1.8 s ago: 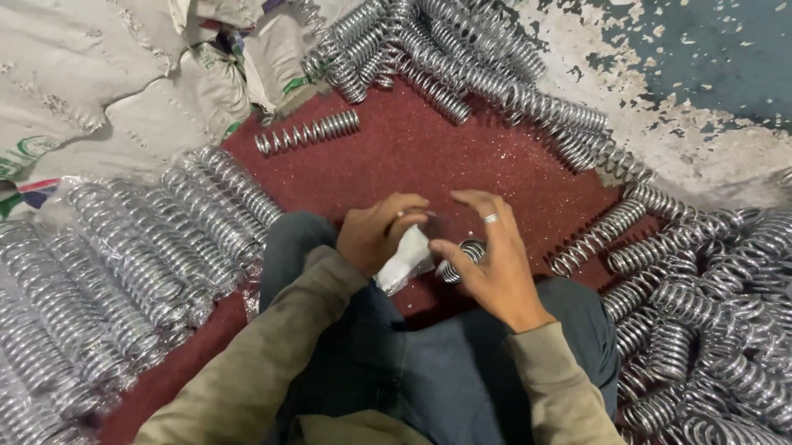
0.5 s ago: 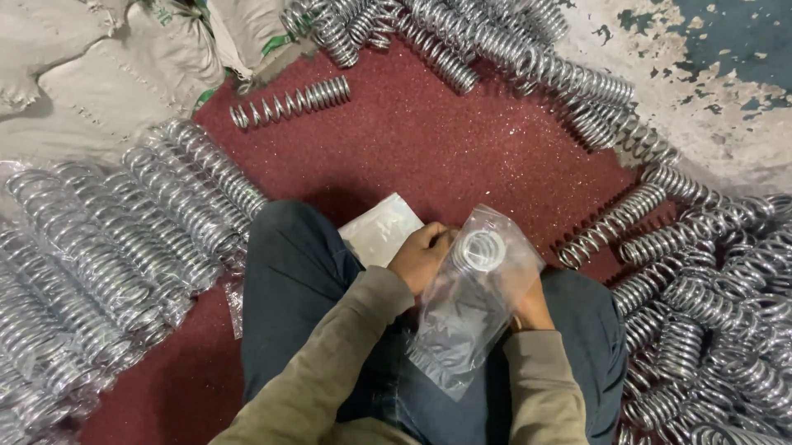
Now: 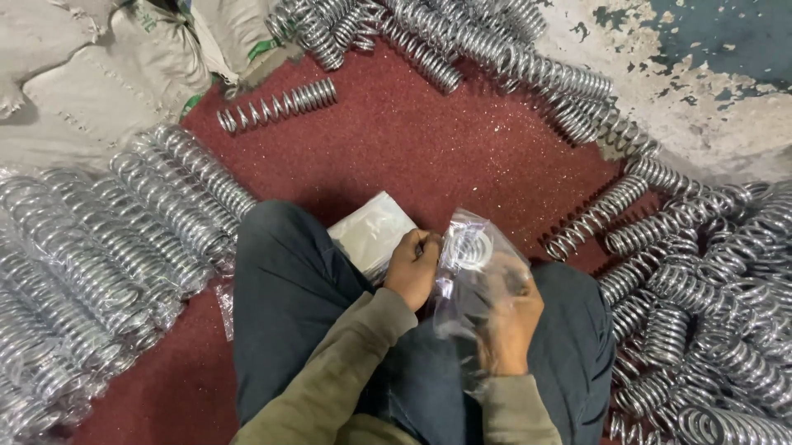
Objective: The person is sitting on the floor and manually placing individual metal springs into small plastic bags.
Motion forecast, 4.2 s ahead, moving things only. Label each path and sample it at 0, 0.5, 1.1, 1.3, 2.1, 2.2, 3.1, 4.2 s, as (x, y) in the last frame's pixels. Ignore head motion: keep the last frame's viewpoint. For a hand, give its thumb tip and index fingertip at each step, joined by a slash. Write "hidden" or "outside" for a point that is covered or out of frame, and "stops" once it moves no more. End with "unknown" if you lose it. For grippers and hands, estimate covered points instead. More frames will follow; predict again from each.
chrome coil spring: (465, 250) (455, 252) (359, 190) (66, 194) hidden hidden hidden hidden
clear plastic bag: (476, 278) (454, 250) (370, 171) (65, 177) hidden hidden hidden hidden
chrome coil spring: (563, 77) (563, 77) (563, 77) (563, 77) (506, 132) (498, 186) (479, 259) (479, 259)
clear plastic bag: hidden hidden hidden hidden hidden hidden (455, 388) (455, 328)
left hand: (435, 235)/(439, 246) (418, 260)/(416, 239) (359, 254)/(341, 222) (121, 254)/(53, 233) (383, 236)/(358, 205) (362, 219)/(355, 212) (460, 337)/(465, 336) (481, 230)/(475, 243)
right hand: (485, 267)/(493, 253) (455, 263)/(465, 253) (454, 308)/(451, 264) (467, 280)/(469, 254) (507, 146)/(519, 116) (482, 204)/(502, 177) (475, 334)/(473, 335) (510, 252)/(510, 260)

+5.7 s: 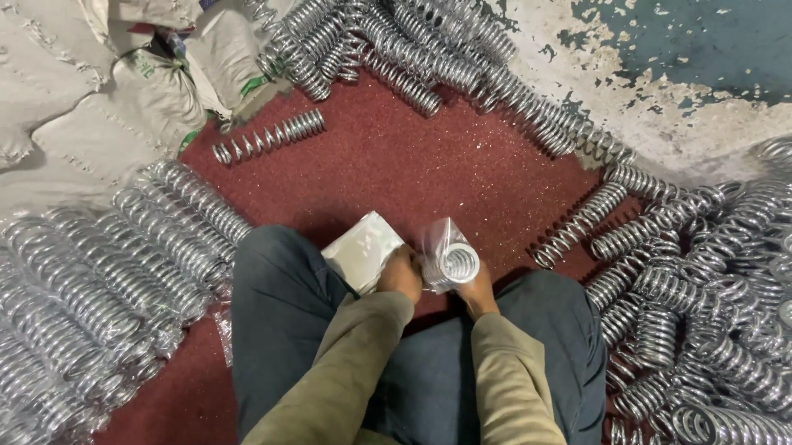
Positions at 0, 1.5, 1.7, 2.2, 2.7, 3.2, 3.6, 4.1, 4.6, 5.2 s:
chrome coil spring: (543, 124) (543, 124) (508, 125) (458, 234) (445, 249) (448, 253) (448, 253) (448, 253) (448, 253) (435, 269)
clear plastic bag: hidden hidden hidden hidden (393, 234) (407, 360) (419, 382) (408, 344) (446, 258) (435, 268)
left hand: (416, 258)/(415, 255) (134, 281)/(85, 257) (342, 239)/(324, 230) (356, 237)/(346, 230) (397, 208)/(366, 225) (420, 349)/(388, 357) (455, 334)/(448, 323) (423, 255)/(428, 272) (414, 240)/(420, 252) (429, 277)/(421, 261)
right hand: (454, 259)/(459, 252) (534, 136)/(572, 103) (502, 138)/(557, 114) (421, 253)/(430, 231) (408, 267)/(443, 219) (468, 312)/(462, 311) (464, 320)/(472, 323) (469, 280)/(464, 283) (450, 243)/(448, 248) (444, 288)/(448, 254)

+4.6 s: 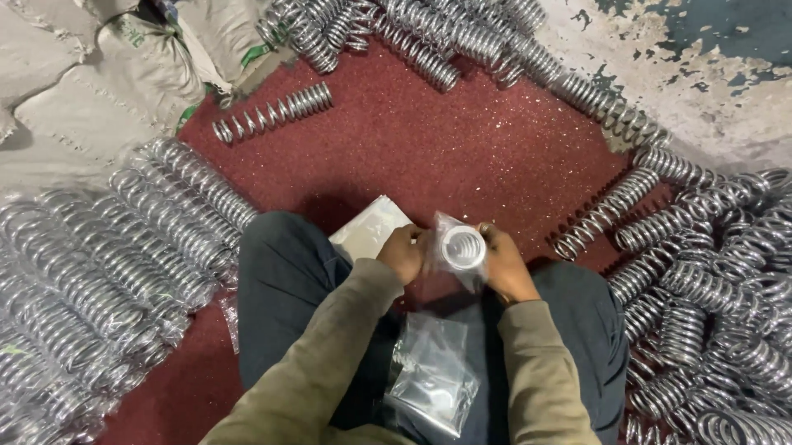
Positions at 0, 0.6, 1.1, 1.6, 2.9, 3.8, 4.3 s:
chrome coil spring: (460, 248) (445, 265) (399, 269) outside hidden hidden hidden
clear plastic bag: (455, 251) (444, 260) (419, 265) outside hidden hidden hidden
chrome coil spring: (629, 121) (629, 121) hidden hidden (538, 205) (486, 237) (486, 237)
clear plastic bag: (433, 371) (433, 371) (433, 371) (433, 371) (430, 295) (354, 325) (435, 414)
left hand: (422, 231)/(428, 243) (437, 269)/(429, 252) (453, 235)/(453, 258) (3, 339)/outside (419, 294)/(407, 281) (258, 311)/(255, 311) (487, 354)/(504, 373)
right hand: (460, 235)/(458, 241) (452, 281)/(457, 246) (415, 310)/(422, 323) (483, 333)/(476, 316) (505, 202)/(597, 182) (495, 307)/(480, 302) (518, 316)/(522, 334)

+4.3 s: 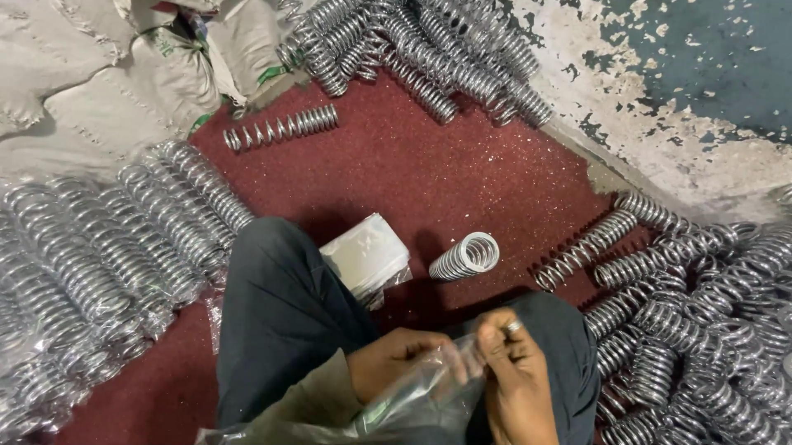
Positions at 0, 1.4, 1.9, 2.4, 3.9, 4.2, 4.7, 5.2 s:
chrome coil spring: (465, 257) (465, 257) (462, 254) (461, 259) outside outside outside hidden
clear plastic bag: (390, 402) (450, 246) (466, 245) (475, 253) outside outside outside hidden
left hand: (449, 358)/(464, 379) (439, 263)/(438, 269) (431, 265)/(431, 266) (419, 267)/(416, 267) outside outside outside (161, 209)/(155, 183)
right hand: (482, 327)/(484, 345) (472, 249)/(471, 243) (468, 256)/(468, 255) (468, 268)/(469, 261) (384, 369)/(381, 318) (376, 367)/(379, 321) (372, 360)/(360, 306) (280, 155)/(272, 109)

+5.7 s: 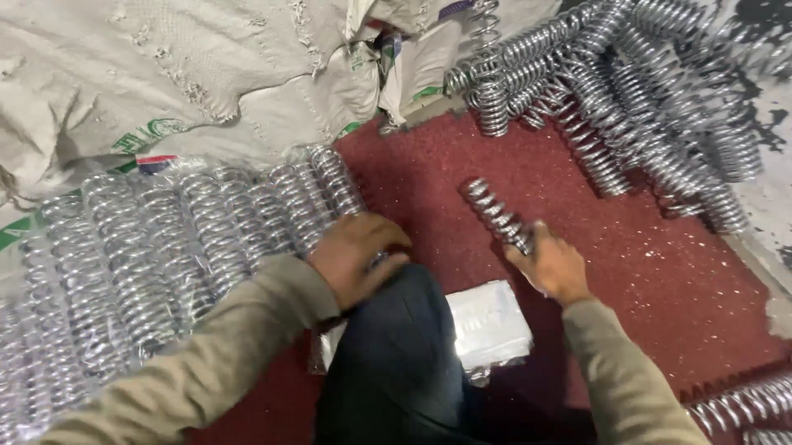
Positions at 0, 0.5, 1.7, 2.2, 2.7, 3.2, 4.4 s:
chrome coil spring: (504, 222) (583, 402) (614, 431) (614, 431) (614, 431) (602, 423) hidden
clear plastic bag: hidden hidden outside outside (552, 434) (587, 400) hidden
left hand: (409, 259)/(409, 245) (443, 295)/(456, 277) outside outside (553, 356)/(553, 355) (530, 405)/(574, 375) unknown
right hand: (507, 251)/(527, 233) (548, 399)/(564, 381) outside outside (599, 382)/(584, 382) (578, 415)/(574, 389) (633, 249)/(657, 226)

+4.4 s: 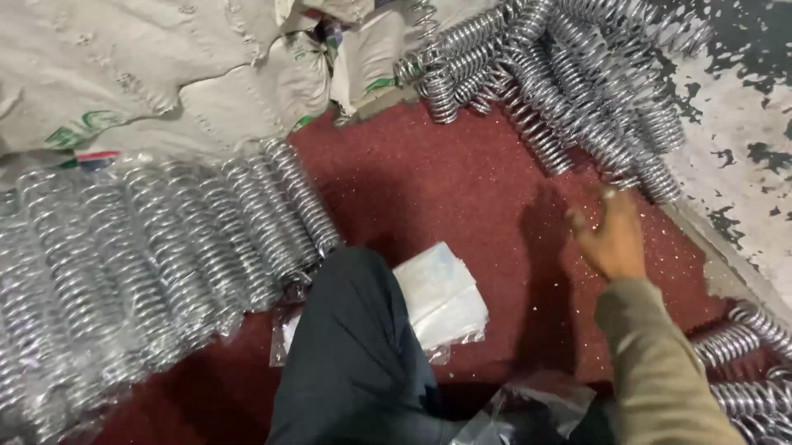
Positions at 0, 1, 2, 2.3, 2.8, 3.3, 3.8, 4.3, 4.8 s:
chrome coil spring: hidden (538, 387) (556, 406) (556, 406) (556, 406) (532, 367) (537, 327) (256, 237) (182, 251)
clear plastic bag: (526, 410) (435, 428) outside outside (521, 409) (524, 350) (537, 307) (266, 215) (180, 243)
right hand: (565, 216)/(586, 193) (500, 381)/(526, 359) outside outside (581, 375)/(571, 385) (525, 366)/(527, 351) (501, 406)/(514, 368) (470, 444)/(478, 404) (488, 372)/(490, 340)

